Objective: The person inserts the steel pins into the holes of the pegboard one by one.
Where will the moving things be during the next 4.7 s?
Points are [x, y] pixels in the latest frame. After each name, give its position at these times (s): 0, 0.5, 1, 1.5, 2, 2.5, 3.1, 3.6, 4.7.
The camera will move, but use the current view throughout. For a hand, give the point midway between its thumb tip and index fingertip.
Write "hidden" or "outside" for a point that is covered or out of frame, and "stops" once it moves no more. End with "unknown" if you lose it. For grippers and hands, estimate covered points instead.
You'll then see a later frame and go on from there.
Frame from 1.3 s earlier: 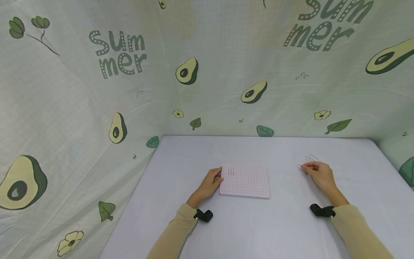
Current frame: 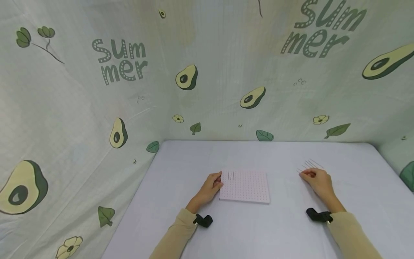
thin steel pin: hidden hidden hidden [302, 174] [303, 171] [306, 165] [300, 170] [289, 169] [257, 169]
right hand: [307, 176] [307, 176] [308, 177] [308, 176] [311, 171] [314, 169] [308, 168] [295, 166] [262, 166]

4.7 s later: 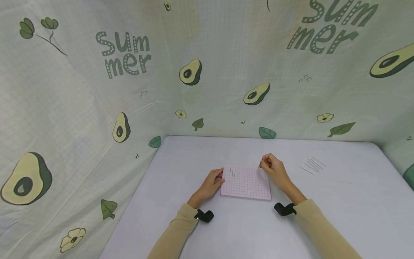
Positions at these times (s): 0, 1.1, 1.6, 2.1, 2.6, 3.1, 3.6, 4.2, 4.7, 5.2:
thin steel pin: [260, 166] [239, 172] stops
right hand: [265, 163] [242, 170] [241, 172] [240, 173] [244, 172] [258, 167] [273, 166] [295, 165] [308, 165] [311, 166]

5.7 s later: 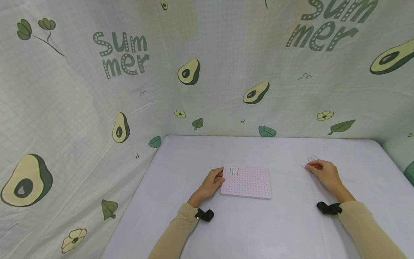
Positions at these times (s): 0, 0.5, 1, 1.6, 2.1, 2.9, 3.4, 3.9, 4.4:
thin steel pin: [305, 168] [305, 168] [306, 169] [305, 168] [308, 161] [297, 165] [285, 164] [273, 164] [263, 164]
right hand: [313, 167] [311, 168] [312, 170] [312, 168] [316, 163] [304, 162] [291, 161] [279, 161] [268, 162]

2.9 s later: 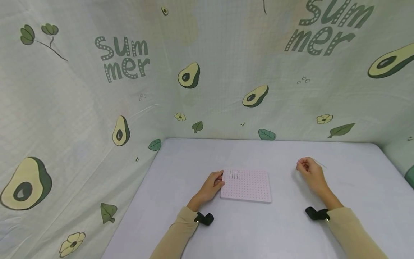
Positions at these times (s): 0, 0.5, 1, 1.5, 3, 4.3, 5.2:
thin steel pin: [297, 168] [285, 167] [273, 166] [263, 167] [242, 174] stops
right hand: [303, 165] [291, 164] [279, 164] [268, 164] [245, 174] [242, 176] [247, 175]

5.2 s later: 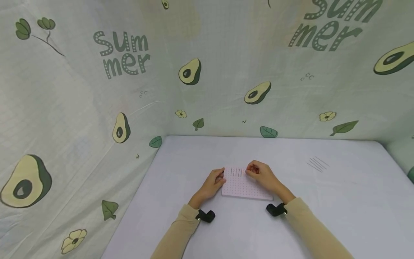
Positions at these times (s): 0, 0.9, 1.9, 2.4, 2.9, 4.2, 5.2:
right hand: [249, 173] [281, 165] [324, 163] [325, 165] [322, 165] [319, 168] [320, 168]

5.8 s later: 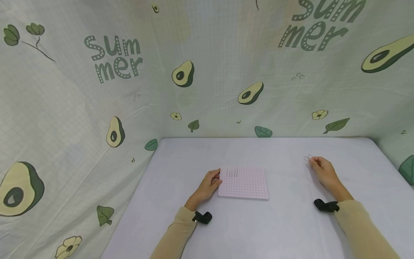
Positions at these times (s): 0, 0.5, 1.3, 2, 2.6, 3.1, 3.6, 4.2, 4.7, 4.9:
thin steel pin: [308, 162] [300, 165] [277, 164] [250, 168] [241, 171] stops
right hand: [315, 161] [306, 161] [282, 162] [255, 166] [244, 171] [242, 172] [242, 173] [244, 174] [262, 168] [269, 166]

